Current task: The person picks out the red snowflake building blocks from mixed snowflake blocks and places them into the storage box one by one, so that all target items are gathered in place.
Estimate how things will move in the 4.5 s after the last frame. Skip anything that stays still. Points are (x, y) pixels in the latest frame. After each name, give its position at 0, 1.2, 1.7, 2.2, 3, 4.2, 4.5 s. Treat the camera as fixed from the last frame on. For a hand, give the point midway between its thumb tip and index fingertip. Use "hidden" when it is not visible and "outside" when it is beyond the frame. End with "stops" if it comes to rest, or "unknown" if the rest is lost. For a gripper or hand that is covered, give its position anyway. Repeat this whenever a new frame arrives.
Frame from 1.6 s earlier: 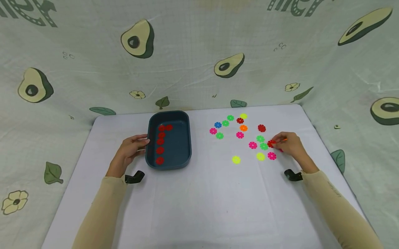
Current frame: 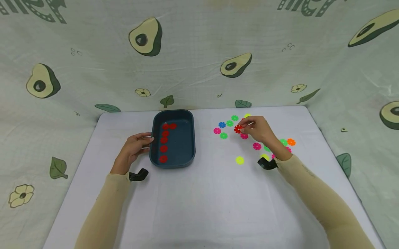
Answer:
red snowflake block: (238, 129) (204, 131) (191, 130) (179, 130) (172, 130) stops
right hand: (243, 128) (206, 130) (193, 129) (180, 129) (173, 129) (174, 130) (173, 127)

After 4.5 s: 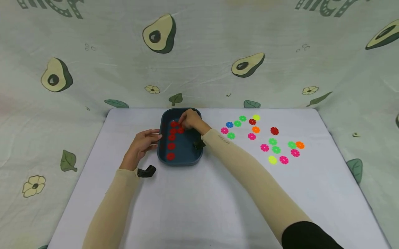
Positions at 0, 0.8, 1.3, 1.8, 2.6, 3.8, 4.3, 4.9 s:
right hand: (182, 125) (202, 131) (223, 134) (249, 132) (281, 130) (278, 129) (280, 129) (285, 130)

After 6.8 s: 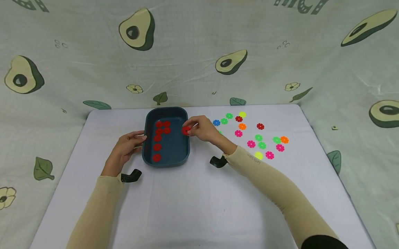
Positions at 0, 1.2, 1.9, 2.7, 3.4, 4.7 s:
red snowflake block: (186, 130) (166, 137) stops
right hand: (186, 130) (166, 137) (165, 135) (167, 136) (175, 130) (245, 127)

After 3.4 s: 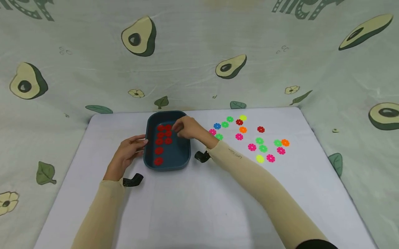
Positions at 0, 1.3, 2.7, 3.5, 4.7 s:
red snowflake block: (261, 129) (261, 129) (261, 129) (261, 128) (246, 129)
right hand: (176, 133) (245, 130) (267, 128) (264, 129) (249, 129)

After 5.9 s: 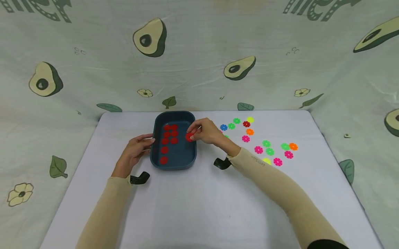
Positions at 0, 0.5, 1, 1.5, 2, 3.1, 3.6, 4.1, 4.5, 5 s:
red snowflake block: (190, 137) (174, 141) (172, 146) (172, 148) stops
right hand: (190, 136) (173, 140) (172, 145) (173, 147) (174, 145) (217, 132) (240, 126) (252, 123) (253, 122) (247, 124)

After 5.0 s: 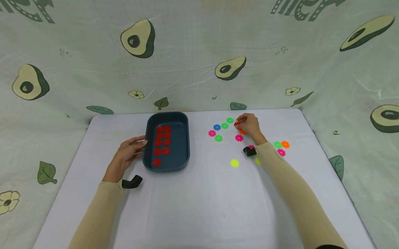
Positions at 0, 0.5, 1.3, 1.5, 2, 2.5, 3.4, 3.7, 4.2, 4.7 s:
red snowflake block: (237, 124) (237, 126) (216, 129) (208, 130) (189, 138) (174, 145) (165, 151) (164, 153) (165, 157) (166, 160)
right hand: (239, 123) (240, 123) (218, 128) (211, 129) (190, 136) (174, 144) (166, 149) (164, 151) (164, 156) (164, 158)

